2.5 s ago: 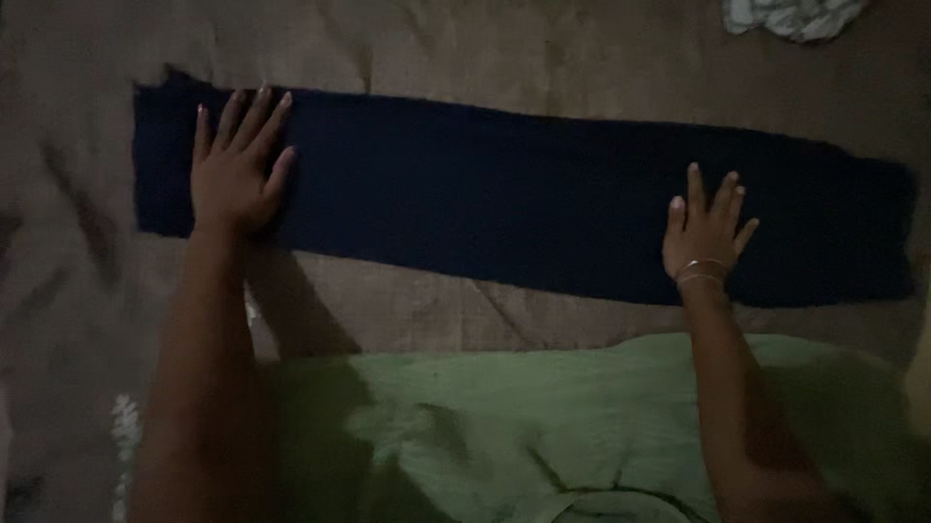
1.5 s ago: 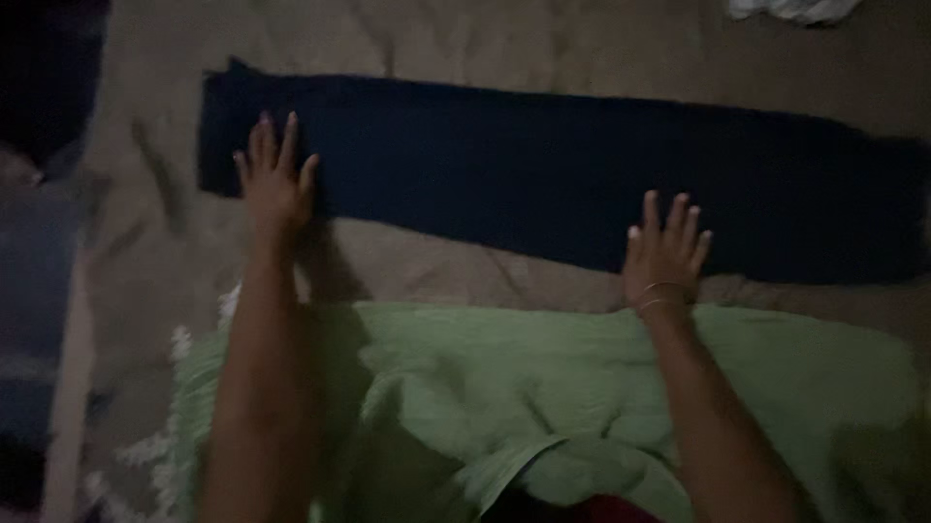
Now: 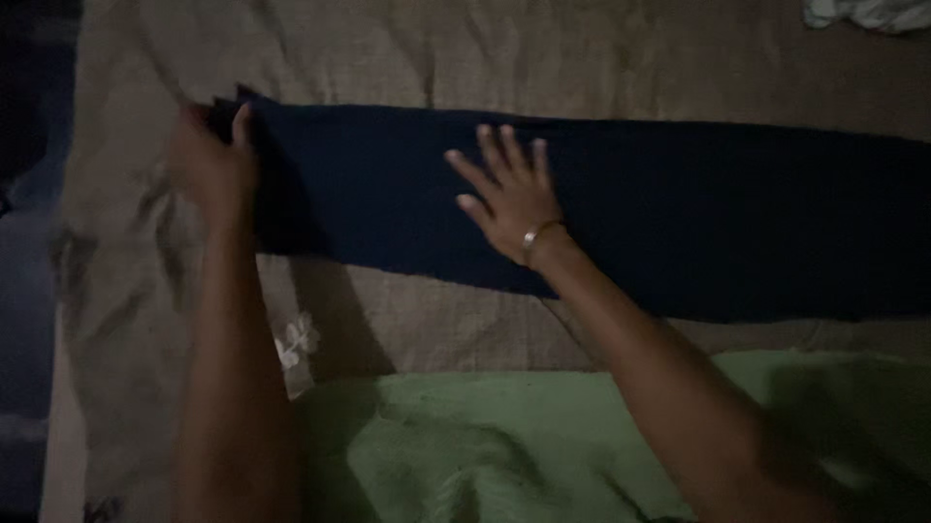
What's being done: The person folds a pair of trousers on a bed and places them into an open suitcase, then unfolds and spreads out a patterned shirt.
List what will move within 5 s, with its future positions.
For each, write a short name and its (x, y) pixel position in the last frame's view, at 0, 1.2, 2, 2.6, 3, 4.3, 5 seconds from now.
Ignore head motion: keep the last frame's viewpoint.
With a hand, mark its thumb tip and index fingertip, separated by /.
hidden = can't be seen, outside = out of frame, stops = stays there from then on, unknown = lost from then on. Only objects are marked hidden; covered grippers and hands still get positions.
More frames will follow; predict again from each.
navy blue trousers: (596, 211) (617, 226) (617, 226) (617, 226) (617, 226) (658, 204) (748, 248)
left hand: (242, 110)/(206, 112) (403, 199)/(381, 151) (420, 183)/(405, 135) (476, 174)/(468, 120) (310, 158)/(290, 108) (285, 181)/(290, 179) (423, 159)/(415, 105)
right hand: (461, 197)/(453, 151) (778, 228)/(800, 199) (716, 214)/(743, 167) (590, 194)/(603, 143) (883, 197)/outside (583, 294)/(600, 245) (589, 297)/(606, 247)

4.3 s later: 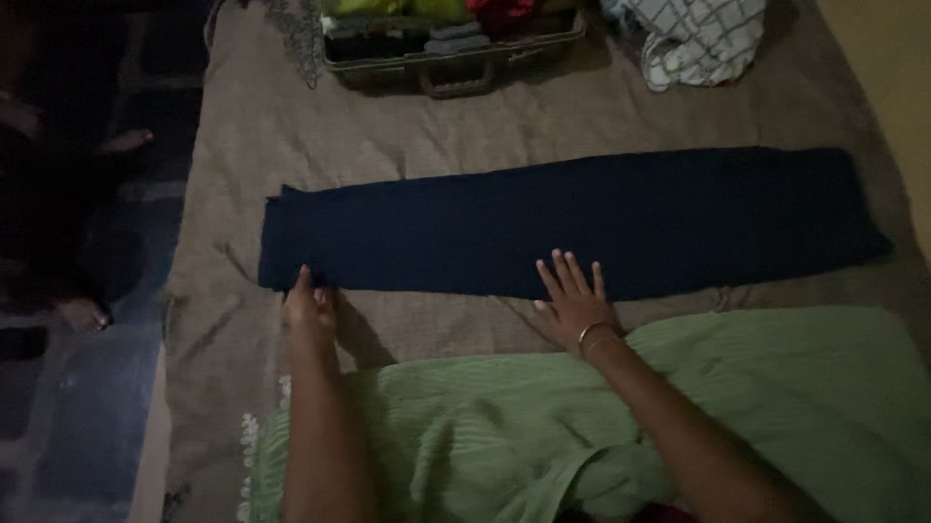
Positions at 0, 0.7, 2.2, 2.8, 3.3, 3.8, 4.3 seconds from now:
navy blue trousers: (575, 225) (616, 228) (636, 209) (632, 214) (632, 214) (619, 224) (669, 220)
left hand: (303, 269)/(306, 270) (396, 220)/(386, 188) (463, 272)/(439, 233) (451, 207)/(445, 171) (443, 261)/(394, 237) (419, 242)/(400, 231) (665, 254)/(642, 232)
right hand: (536, 299)/(540, 262) (543, 302)/(546, 263) (539, 194)/(564, 170) (524, 221)/(543, 188) (497, 240)/(510, 204) (559, 264)/(567, 232) (660, 225)/(643, 226)

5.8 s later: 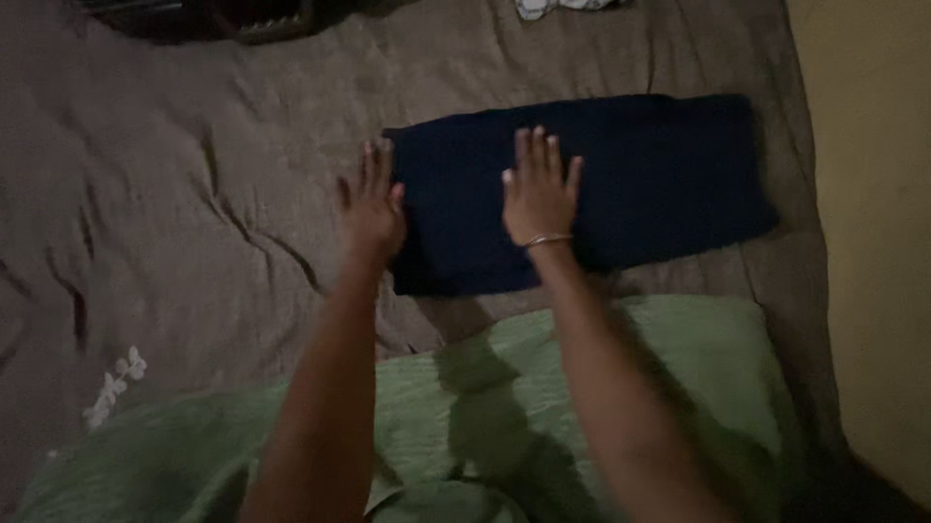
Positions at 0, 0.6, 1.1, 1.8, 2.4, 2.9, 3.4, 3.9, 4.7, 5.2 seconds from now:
navy blue trousers: (582, 186) (582, 186) (582, 186) (582, 186) (582, 186) (582, 186) (582, 186) (575, 203) (434, 216) (435, 207)
left hand: (400, 178)/(385, 143) (429, 160)/(408, 127) (446, 230)/(425, 189) (472, 228)/(458, 181) (459, 183)/(443, 133) (377, 165)/(343, 140) (423, 250)/(397, 206) (399, 211)/(376, 214) (259, 229)/(249, 227) (372, 274)/(355, 228)
right hand: (509, 172)/(528, 133) (520, 150)/(545, 113) (452, 215)/(463, 169) (484, 230)/(492, 178) (463, 185)/(469, 136) (499, 167)/(536, 125) (474, 217)/(500, 169) (564, 204)/(613, 181) (435, 258)/(443, 203) (485, 240)/(489, 194)

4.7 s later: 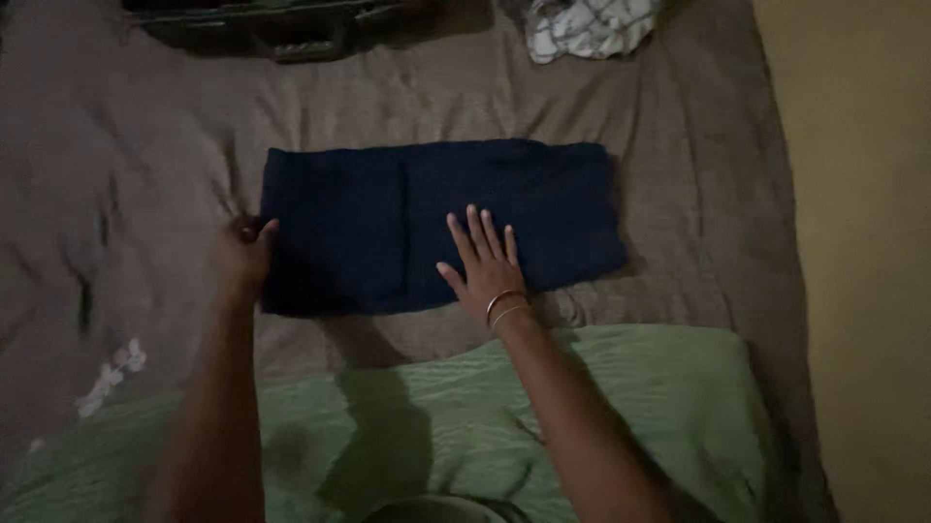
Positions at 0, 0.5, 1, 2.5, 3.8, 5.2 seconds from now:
navy blue trousers: (441, 225) (443, 218) (452, 222) (517, 215) (519, 201) (509, 203)
left hand: (278, 221)/(268, 218) (380, 273)/(369, 230) (291, 274)/(263, 272) (449, 219)/(432, 176) (507, 301)/(533, 260) (415, 308)/(419, 293)
right hand: (439, 264)/(452, 214) (487, 252)/(494, 210) (559, 255)/(599, 223) (412, 226)/(423, 183) (431, 124)/(415, 85) (407, 128)/(425, 130)

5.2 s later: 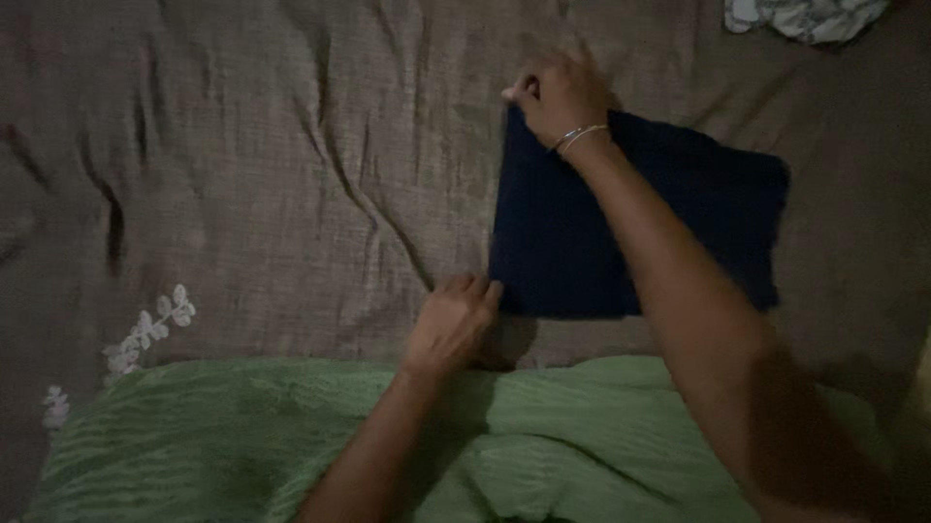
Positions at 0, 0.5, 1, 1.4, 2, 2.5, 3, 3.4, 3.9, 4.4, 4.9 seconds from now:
navy blue trousers: (628, 218) (637, 219) (632, 213) (644, 220) (658, 220) (681, 219) (681, 219) (681, 219) (681, 219) (621, 210) (694, 231)
left hand: (480, 309)/(487, 293) (509, 318)/(501, 304) (610, 316)/(617, 301) (603, 319)/(600, 315) (610, 350)/(599, 354) (589, 336)/(623, 314) (608, 344)/(644, 308) (606, 322)/(601, 292) (606, 324)/(644, 290) (478, 202)/(451, 194) (614, 200)/(586, 157)
right hand: (510, 91)/(530, 98) (541, 67)/(557, 71) (608, 132)/(619, 115) (613, 144)/(617, 131) (638, 97)/(642, 87) (539, 264)/(515, 238) (528, 141)/(510, 100) (539, 248)/(525, 219) (533, 122)/(517, 88) (642, 234)/(642, 208) (645, 238)/(618, 215)

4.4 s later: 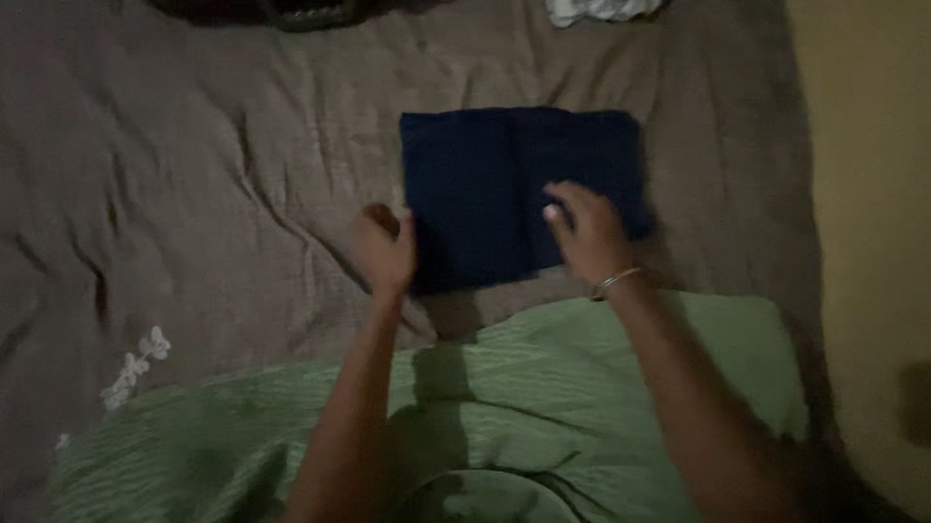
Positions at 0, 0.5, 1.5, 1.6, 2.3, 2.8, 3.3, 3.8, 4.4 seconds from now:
navy blue trousers: (521, 192) (571, 194) (598, 186) (595, 181) (604, 192) (488, 246) (431, 264) (437, 259) (453, 282)
left hand: (408, 213)/(388, 213) (506, 185)/(484, 156) (541, 283)/(531, 248) (536, 269)/(536, 239) (554, 245)/(513, 231) (426, 210)/(382, 192) (345, 298)/(332, 289) (320, 290)/(320, 282) (352, 267)/(348, 258)
right hand: (548, 209)/(548, 188) (546, 211)/(532, 199) (617, 281)/(623, 225) (624, 274)/(625, 226) (670, 205)/(679, 210) (464, 293)/(461, 303) (533, 243)/(542, 235) (543, 254)/(551, 253) (544, 231)/(542, 221)

